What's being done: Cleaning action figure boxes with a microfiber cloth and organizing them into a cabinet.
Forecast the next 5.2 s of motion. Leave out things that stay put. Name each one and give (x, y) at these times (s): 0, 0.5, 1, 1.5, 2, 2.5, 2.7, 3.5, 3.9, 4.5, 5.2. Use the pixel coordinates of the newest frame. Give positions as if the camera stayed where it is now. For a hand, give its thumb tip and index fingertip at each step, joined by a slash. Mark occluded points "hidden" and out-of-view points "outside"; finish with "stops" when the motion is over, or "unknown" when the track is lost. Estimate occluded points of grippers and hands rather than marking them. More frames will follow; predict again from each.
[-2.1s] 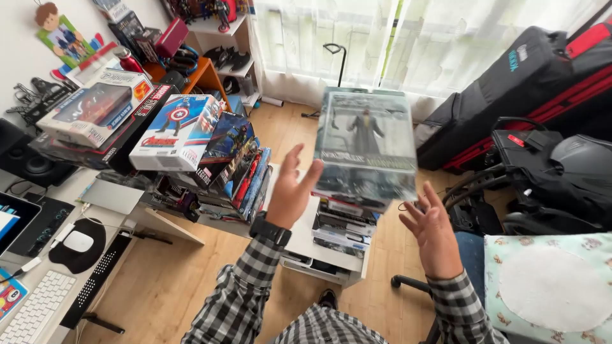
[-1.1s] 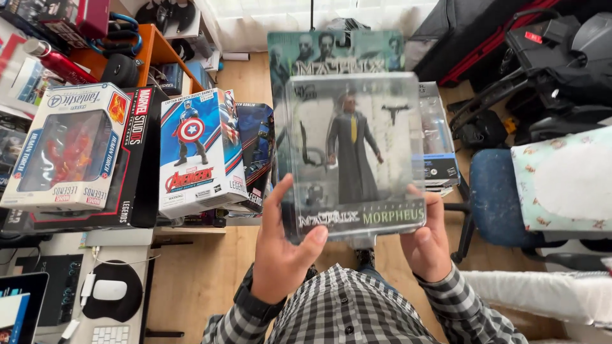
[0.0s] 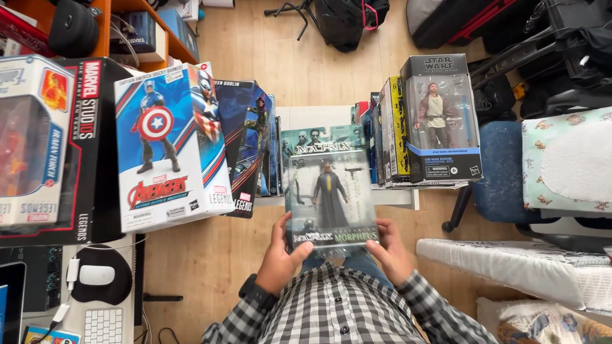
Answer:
Matrix Morpheus figure package: (329, 189) (321, 175) (321, 171) (321, 149) (321, 107) stops
Star Wars Obi-Wan box stacked with a yellow box: (440, 119) (440, 119) (440, 119) (440, 119) (440, 119) (436, 122) (431, 118) (330, 163) (320, 155) (324, 152) (324, 152)
left hand: (310, 243)/(291, 213) (303, 216)/(288, 195) (305, 215)/(281, 196) (305, 189)/(299, 193) (331, 214)/(325, 209) (451, 193)/(419, 134) (437, 181)/(416, 133) (332, 224)/(306, 184) (320, 202)/(300, 166) (342, 210)/(334, 188) (435, 186)/(395, 156)
right hand: (367, 241)/(371, 225) (349, 215)/(356, 199) (342, 212)/(354, 206) (341, 190)/(348, 192) (409, 226)/(409, 224) (440, 189)/(481, 134) (439, 184)/(474, 137) (347, 224)/(366, 177) (330, 204)/(346, 167) (378, 233)/(379, 220) (458, 169)/(460, 154)

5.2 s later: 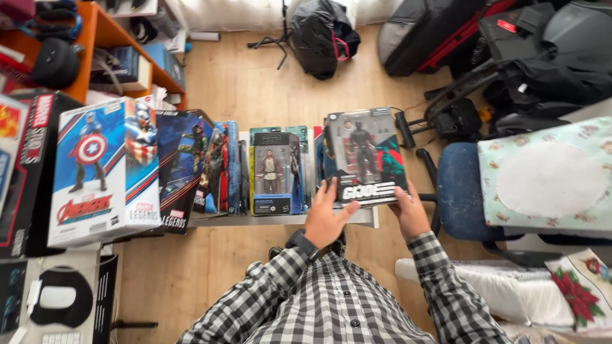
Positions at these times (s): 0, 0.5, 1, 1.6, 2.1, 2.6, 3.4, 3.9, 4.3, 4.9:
G.I. Joe Snake Eyes figure box: (364, 157) (354, 156) (279, 166) (274, 169) (272, 169) (272, 169) (272, 169) hidden hidden hidden
dark blue Legends Captain America window box: hidden hidden (347, 160) (347, 160) (351, 159) (358, 161) (430, 300) outside outside outside
left hand: (361, 203)/(333, 176) (340, 196)/(319, 173) (260, 210)/(243, 186) (248, 209)/(237, 188) (255, 245)/(242, 230) (295, 257)/(289, 246) (388, 296)/(386, 257) outside outside outside
right hand: (396, 188)/(400, 173) (378, 194)/(383, 177) (303, 208)/(315, 183) (291, 212)/(307, 189) (359, 185)/(384, 173) (371, 183)/(389, 171) outside/(437, 310) outside outside outside

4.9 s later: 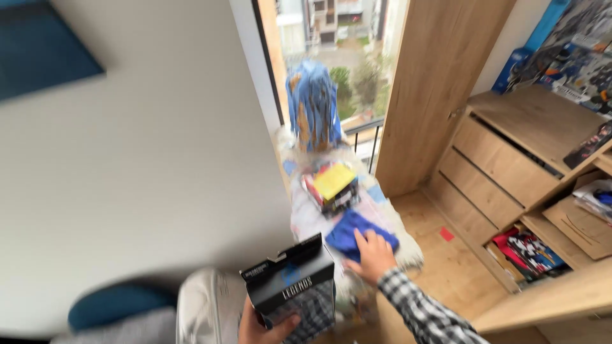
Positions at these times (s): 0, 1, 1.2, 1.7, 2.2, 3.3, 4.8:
dark blue Legends Captain America window box: (292, 291) (352, 193) (361, 179) (362, 186) (361, 188) (322, 220) (372, 205)
blue microfiber cloth: (360, 235) (396, 172) (325, 203) (317, 205) (311, 207) (345, 190) (336, 215)
left hand: (297, 319)/(272, 284) (355, 227)/(332, 199) (346, 226)/(330, 201) (346, 231)/(324, 206) (348, 234)/(327, 213) (342, 237)/(324, 216) (335, 250)/(327, 229)
right hand: (344, 263)/(356, 230) (392, 191)/(394, 163) (330, 215)/(313, 206) (315, 217)/(303, 207) (310, 224)/(297, 209) (346, 205)/(336, 190) (334, 236)/(323, 215)

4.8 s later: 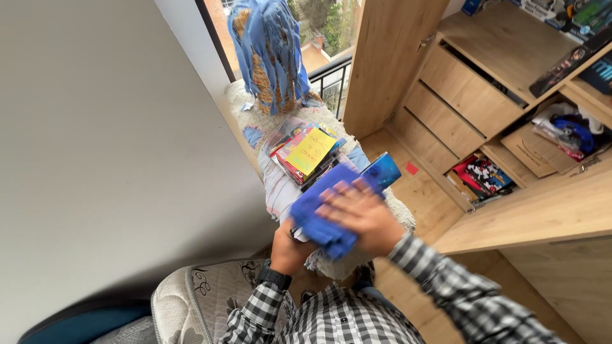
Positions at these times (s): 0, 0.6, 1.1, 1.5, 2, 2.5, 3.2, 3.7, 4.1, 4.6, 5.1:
dark blue Legends Captain America window box: (368, 183) (323, 204) (325, 200) (323, 207) (325, 202) (371, 174) (374, 201) (363, 202) (340, 193) (330, 197) (362, 194)
blue microfiber cloth: (332, 210) (373, 179) (374, 164) (371, 163) (375, 163) (409, 160) (437, 167) (419, 164) (393, 158) (376, 163) (426, 174)
left hand: (327, 236)/(314, 212) (332, 236)/(311, 213) (331, 235)/(309, 215) (331, 236)/(310, 215) (326, 237)/(302, 205) (369, 202)/(359, 152) (381, 213)/(360, 184) (372, 213)/(349, 190) (353, 208)/(327, 179) (332, 207)/(316, 181) (359, 229)/(330, 196)
right hand: (332, 233)/(316, 211) (368, 201)/(360, 176) (364, 184)/(362, 158) (361, 188)/(350, 163) (367, 183)/(361, 159) (414, 159)/(409, 159) (428, 192)/(414, 165) (421, 192)/(405, 166) (400, 182)/(379, 161) (381, 188)/(363, 163) (427, 197)/(415, 176)

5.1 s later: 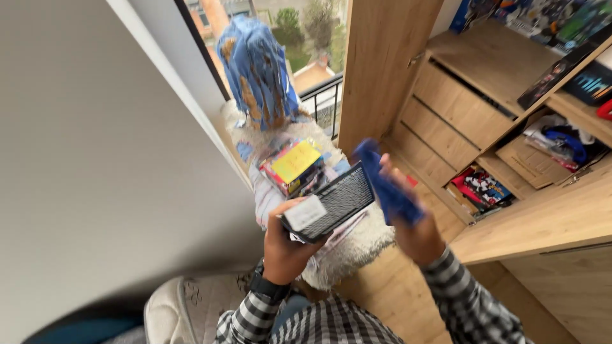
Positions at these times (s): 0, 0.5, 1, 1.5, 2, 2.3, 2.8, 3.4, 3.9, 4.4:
dark blue Legends Captain America window box: (328, 204) (311, 208) (353, 184) (356, 184) (335, 205) (320, 217) (337, 202) (355, 188) (346, 207) (356, 200)
blue microfiber cloth: (387, 183) (352, 183) (320, 210) (319, 214) (335, 197) (343, 186) (331, 198) (310, 221) (439, 187) (347, 222)
left hand: (326, 236)/(297, 206) (319, 246)/(290, 195) (322, 232)/(298, 213) (323, 235)/(300, 215) (327, 239)/(302, 214) (326, 239)/(302, 216) (326, 238)/(300, 215) (325, 236)/(301, 213) (314, 239)/(325, 225) (313, 234)/(289, 209)
right hand: (389, 206)/(377, 186) (341, 215)/(334, 171) (326, 229)/(300, 213) (327, 234)/(301, 219) (337, 217)/(318, 201) (331, 204)/(322, 186) (326, 219)/(311, 198) (310, 246)/(295, 223) (445, 185)/(443, 193) (325, 252)/(325, 220)

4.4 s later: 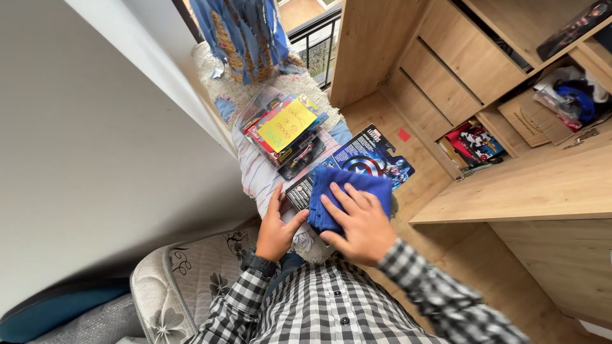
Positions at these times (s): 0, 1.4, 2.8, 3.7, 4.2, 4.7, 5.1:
dark blue Legends Captain America window box: (359, 172) (358, 180) (340, 193) (351, 185) (352, 183) (330, 192) (325, 188)
blue microfiber cloth: (349, 199) (338, 192) (362, 184) (342, 216) (448, 201) (361, 169) (351, 172)
left hand: (310, 211)/(282, 181) (309, 213)/(291, 185) (301, 208)/(292, 185) (307, 208)/(290, 186) (310, 222)/(310, 210) (326, 243)/(282, 187) (323, 240)/(279, 181)
right hand: (324, 230)/(324, 195) (324, 199)/(315, 174) (341, 198)/(336, 173) (328, 240)/(323, 212) (449, 196)/(446, 195) (340, 187)/(342, 160) (342, 180)/(343, 148)

